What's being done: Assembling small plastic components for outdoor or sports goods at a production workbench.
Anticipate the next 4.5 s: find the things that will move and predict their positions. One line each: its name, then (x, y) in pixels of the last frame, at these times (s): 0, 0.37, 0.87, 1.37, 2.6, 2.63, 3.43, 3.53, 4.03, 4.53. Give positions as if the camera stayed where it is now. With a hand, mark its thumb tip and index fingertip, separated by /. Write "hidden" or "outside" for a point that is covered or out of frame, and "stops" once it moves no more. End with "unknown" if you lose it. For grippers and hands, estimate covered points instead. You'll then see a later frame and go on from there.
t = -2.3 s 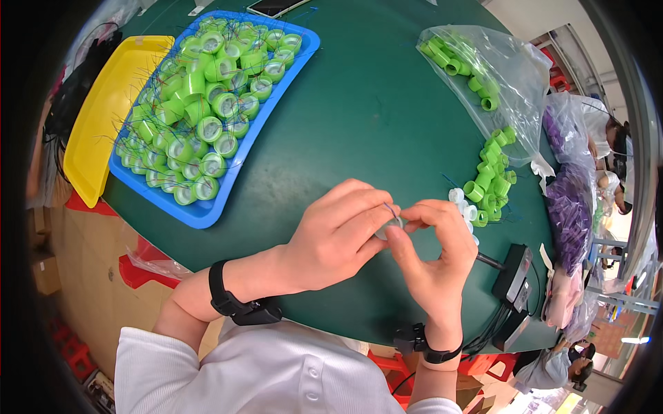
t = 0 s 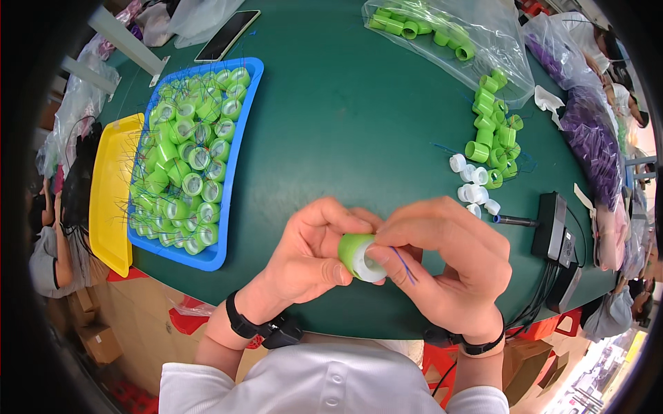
green wired housing with white insert: (360, 257) (358, 253) (348, 260) (344, 270) (358, 217) (359, 218) (376, 233) (378, 237) (365, 234) (365, 241)
left hand: (346, 280)/(360, 227) (350, 284)/(349, 225) (345, 292)/(338, 231) (341, 299)/(333, 240) (357, 228)/(362, 194) (357, 228)/(362, 194) (379, 265)/(389, 218) (382, 256)/(387, 218) (350, 238)/(346, 219) (347, 238)/(345, 232)
right hand: (386, 243)/(384, 235) (387, 246)/(389, 235) (379, 248)/(368, 246) (371, 262)/(363, 260) (377, 239)/(379, 235) (377, 241)/(379, 236) (397, 233)/(406, 229) (397, 235)/(410, 223) (364, 236)/(350, 200) (358, 242)/(350, 209)

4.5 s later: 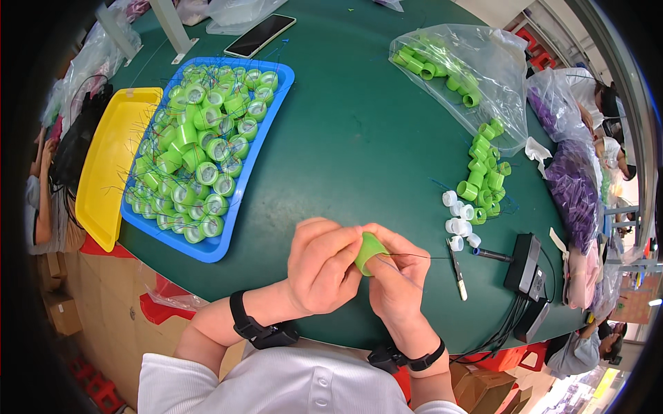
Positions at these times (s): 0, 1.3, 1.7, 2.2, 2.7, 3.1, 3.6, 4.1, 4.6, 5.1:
green wired housing with white insert: (371, 254) (376, 248) (385, 258) (389, 256) (388, 277) (370, 258) (310, 221) hidden hidden hidden
green cylindrical housing with wires: (467, 190) (467, 190) (467, 190) (467, 190) (467, 190) (467, 190) (467, 190) (467, 190) (466, 185) (386, 239)
left hand: (353, 250)/(358, 243) (349, 244)/(366, 230) (373, 259)/(388, 235) (375, 270)/(385, 241) (368, 279)/(392, 258) (369, 275)/(378, 233) (317, 239)/(294, 196) (155, 143)/(137, 116) (338, 254)/(346, 237) (388, 258)/(397, 221)
right hand: (364, 255)/(360, 224) (379, 247)/(375, 215) (381, 254)/(381, 220) (379, 258)/(374, 228) (388, 275)/(377, 249) (411, 304)/(393, 220) (380, 274)/(371, 228) (418, 251)/(412, 234) (474, 197)/(465, 178) (387, 262)/(395, 216)

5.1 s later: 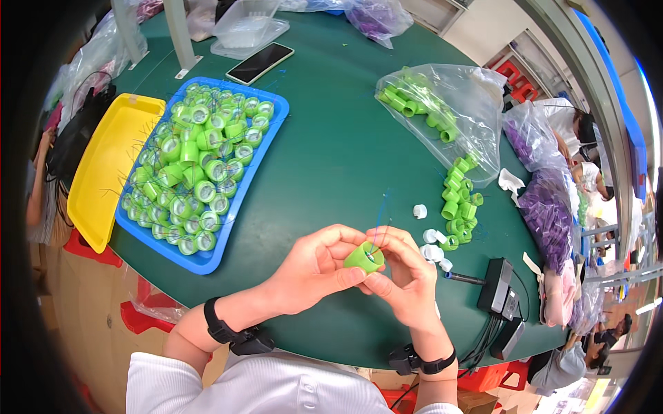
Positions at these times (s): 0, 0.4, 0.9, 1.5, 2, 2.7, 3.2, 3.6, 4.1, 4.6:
green cylindrical housing with wires: (364, 259) (362, 274) (372, 284) hidden hidden hidden hidden hidden hidden hidden
small white plastic insert cap: (420, 211) (420, 211) (420, 211) (420, 211) (421, 218) (350, 263) (338, 262) stops
left hand: (365, 274)/(373, 244) (361, 283)/(372, 264) (361, 283)/(352, 246) (353, 262)/(355, 259) (413, 217)/(421, 205) (347, 264)/(356, 254) (338, 271)/(358, 249) (330, 265)/(360, 258) (334, 267)/(359, 258) (340, 272)/(359, 258)
right hand: (364, 278)/(371, 239) (370, 265)/(366, 250) (374, 255)/(366, 255) (366, 268)/(365, 265) (422, 271)/(425, 268) (365, 271)/(364, 266) (368, 278)/(368, 273) stops

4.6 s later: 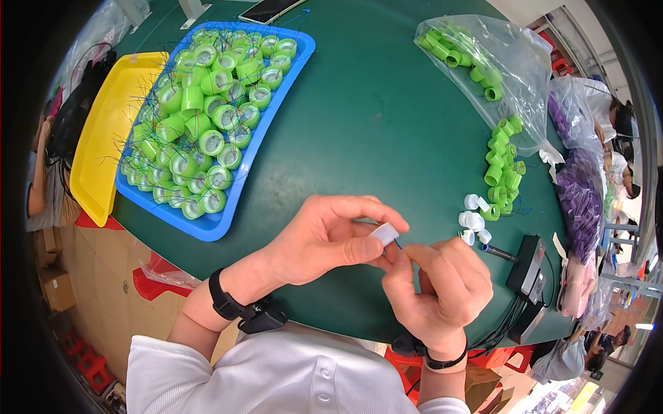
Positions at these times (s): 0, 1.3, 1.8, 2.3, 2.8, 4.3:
green cylindrical housing with wires: hidden (422, 261) (401, 223) (392, 225) (420, 240) (426, 246)
small white plastic insert cap: (384, 235) (383, 227) (374, 209) (372, 203) (386, 210) (389, 220)
left hand: (382, 248)/(404, 228) (378, 235)/(393, 219) (379, 215)/(376, 201) (372, 209)/(370, 196) (376, 211)/(389, 201) (378, 222)/(395, 212)
right hand: (409, 258)/(411, 254) (400, 238)/(411, 239) (385, 216)/(393, 210) (394, 219)/(395, 211) (403, 223)/(402, 223) (408, 232)/(411, 236)

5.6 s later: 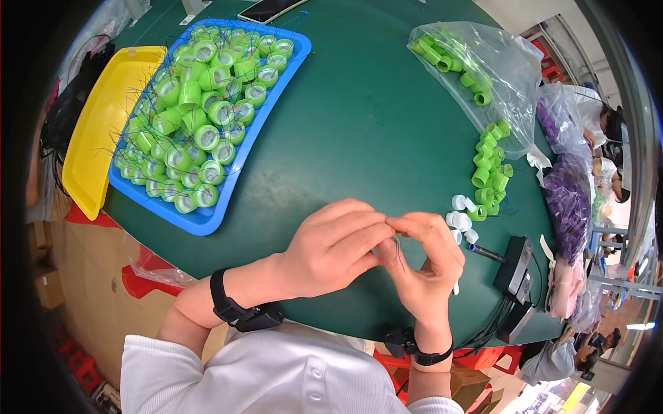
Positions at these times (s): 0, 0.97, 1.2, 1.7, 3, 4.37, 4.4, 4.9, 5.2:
green cylindrical housing with wires: hidden (376, 243) (382, 254) (377, 253) (376, 256) (381, 269) (381, 269) (377, 259) (374, 241)
small white plastic insert cap: hidden (383, 251) (389, 260) (385, 260) (384, 262) (387, 278) (386, 276) (382, 267) (381, 261)
left hand: (382, 255)/(388, 230) (369, 243)/(393, 227) (366, 254)/(391, 234) (362, 269)/(378, 227) (360, 274)/(380, 230) (361, 282)/(383, 251) (360, 282)/(383, 251) (358, 273)/(385, 238) (376, 260)/(399, 218)
right hand: (385, 242)/(395, 223) (393, 242)/(405, 237) (399, 244)/(406, 242) (384, 245)/(403, 244) (381, 281)/(395, 266) (395, 279)/(390, 263) (395, 277)/(390, 262) (396, 275)/(400, 246) (389, 263)/(393, 238)

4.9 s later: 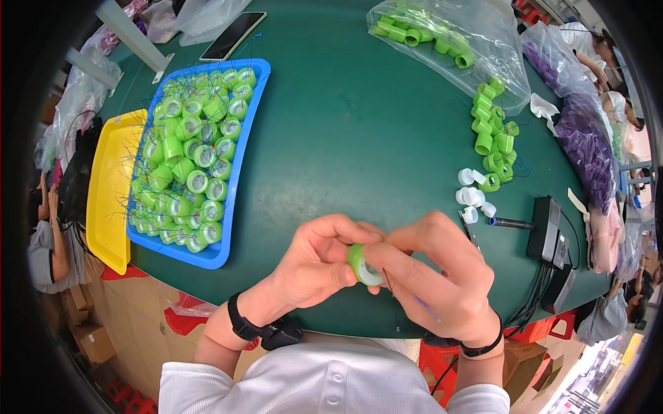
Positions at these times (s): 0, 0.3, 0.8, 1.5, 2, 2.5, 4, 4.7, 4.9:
green cylindrical housing with wires: (365, 263) (364, 244) (364, 232) (368, 237) (360, 239) (360, 242) (362, 245) (377, 262) (375, 263)
small white plastic insert cap: (371, 270) (371, 263) (372, 253) (373, 240) hidden hidden hidden hidden hidden
left hand: (348, 280)/(372, 239) (370, 262)/(386, 214) (364, 241)/(372, 215) (369, 245)/(360, 216) (352, 242)/(349, 221) (339, 242)/(350, 226) (359, 251)/(363, 223) (373, 262)/(378, 237) (374, 271)/(384, 248)
right hand: (391, 276)/(379, 247) (387, 263)/(378, 238) (373, 254)/(372, 247) (374, 246)/(371, 206) (357, 237)/(346, 208) (357, 234)/(348, 211) (363, 238)/(352, 213) (374, 257)/(361, 229) (373, 259)/(364, 233)

